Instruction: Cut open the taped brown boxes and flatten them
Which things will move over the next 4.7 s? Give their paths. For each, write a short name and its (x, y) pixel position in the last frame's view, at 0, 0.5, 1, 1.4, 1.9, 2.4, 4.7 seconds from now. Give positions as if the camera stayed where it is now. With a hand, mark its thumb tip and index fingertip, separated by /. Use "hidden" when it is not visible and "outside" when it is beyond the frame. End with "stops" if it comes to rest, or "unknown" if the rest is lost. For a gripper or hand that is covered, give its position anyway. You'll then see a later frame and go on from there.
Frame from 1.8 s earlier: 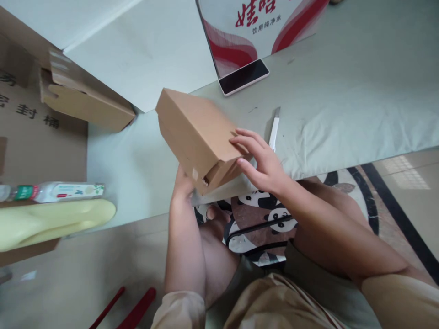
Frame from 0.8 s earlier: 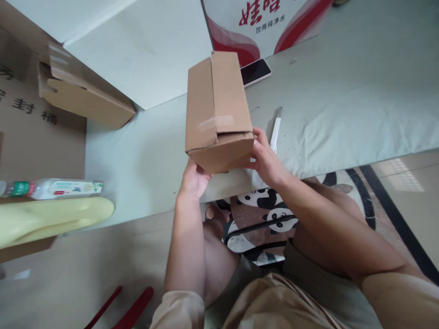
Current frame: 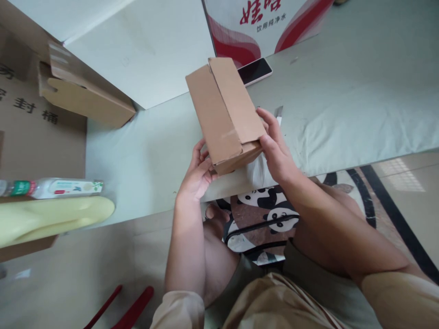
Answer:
brown cardboard box: (225, 114) (196, 162) (199, 165) (206, 155) (206, 154) (206, 155) (196, 147)
white utility knife: (279, 117) (279, 117) (275, 129) (267, 120) (312, 172) (297, 178) (274, 117)
right hand: (261, 140)/(249, 112) (237, 166)/(216, 158) (265, 142)/(266, 129) (272, 129)/(259, 116) (290, 163)/(276, 177) (276, 175)/(275, 189) (237, 160)/(233, 165)

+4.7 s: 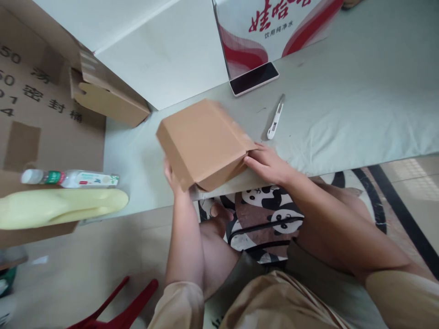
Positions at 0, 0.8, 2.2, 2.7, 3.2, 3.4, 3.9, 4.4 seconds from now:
brown cardboard box: (204, 144) (221, 127) hidden (241, 178) (236, 178) (232, 143) (272, 151) hidden
left hand: (171, 156)/(175, 154) (190, 156)/(193, 151) unknown
right hand: (242, 157)/(238, 162) (247, 152)/(251, 141) (283, 119)/(283, 121) (269, 131)/(271, 143) (263, 135)/(267, 145) (297, 126)/(261, 141) (313, 183)/(320, 192) unknown

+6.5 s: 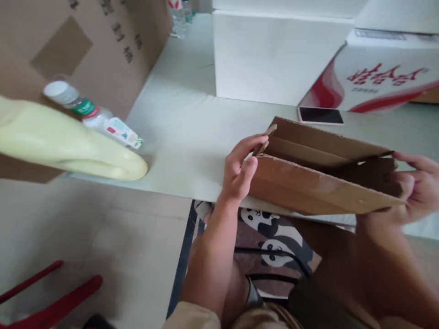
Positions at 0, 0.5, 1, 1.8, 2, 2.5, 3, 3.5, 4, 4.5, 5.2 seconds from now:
brown cardboard box: (326, 172) (297, 167) (279, 163) (285, 166) (284, 172) (288, 171) (282, 168) (264, 134) (284, 145) (250, 158) (253, 158)
white utility knife: (352, 150) (352, 150) (352, 150) (352, 150) (352, 150) (352, 150) (352, 150) (352, 150) (352, 150) (352, 150) (333, 166)
left hand: (257, 153)/(267, 142) (288, 134)/(295, 154) (325, 161)/(312, 134) (307, 168)/(302, 134) (304, 168)/(299, 132) (301, 162)/(304, 157) (285, 156)/(289, 157) (263, 145)/(261, 147) (288, 173)/(279, 177) (293, 159)/(299, 146) (292, 158)/(300, 147)

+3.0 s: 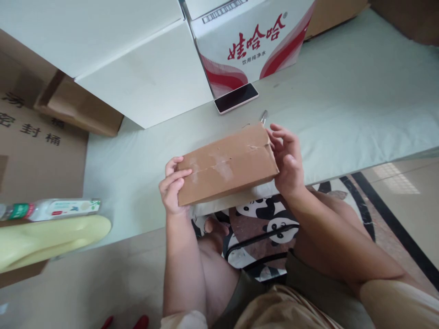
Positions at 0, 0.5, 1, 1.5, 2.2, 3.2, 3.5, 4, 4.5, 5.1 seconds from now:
brown cardboard box: (227, 165) (199, 144) (219, 145) (196, 171) (196, 171) (199, 165) (199, 165) (200, 165) (199, 165) (191, 161)
white utility knife: (264, 118) (264, 118) (264, 118) (264, 118) (251, 151) (239, 220) (237, 221) (228, 215) (279, 206) hidden
left hand: (179, 178)/(187, 175) (174, 169)/(182, 167) (212, 178)/(216, 181) (180, 181)/(185, 165) (179, 181)/(186, 165) (185, 179)/(192, 160) (185, 179)/(192, 160) (186, 177)/(194, 159) (182, 179)/(190, 162) (144, 189)/(165, 182)
right hand: (280, 156)/(269, 137) (246, 178)/(232, 151) (252, 179)/(238, 159) (241, 165)/(229, 157) (256, 160)/(249, 148) (238, 213)/(232, 220) (235, 223)/(234, 219) (223, 215)/(222, 216) (258, 203)/(251, 205) (247, 174)/(250, 158)

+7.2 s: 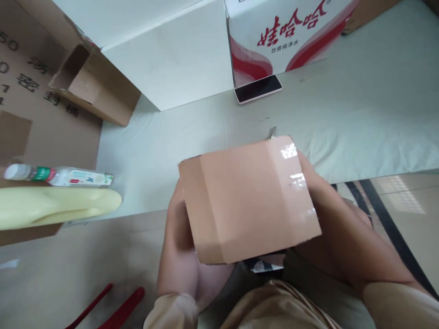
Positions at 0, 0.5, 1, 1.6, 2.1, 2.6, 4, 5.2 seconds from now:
brown cardboard box: (247, 201) (239, 172) (240, 158) (256, 142) outside (371, 16) stops
brown cardboard box: (96, 86) (96, 86) (96, 86) (96, 86) (96, 86) (96, 86) (96, 86) (129, 111)

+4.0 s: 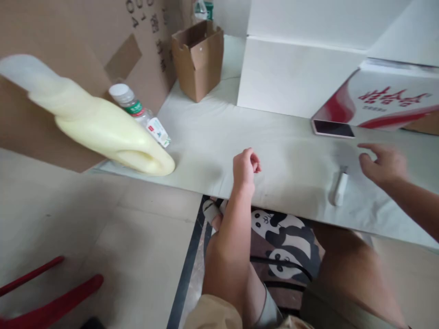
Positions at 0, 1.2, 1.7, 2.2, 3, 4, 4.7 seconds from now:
brown cardboard box: (198, 60) (221, 90) (324, 174) (330, 169) (307, 176) (313, 136) (304, 150)
left hand: (250, 149)/(255, 162) (203, 150)/(208, 158) (271, 144)/(276, 147) (282, 139)/(290, 157) (298, 128)/(290, 151) (272, 134)/(274, 142) (286, 159)/(280, 165)
right hand: (360, 154)/(352, 149) (243, 99)/(238, 95) unknown

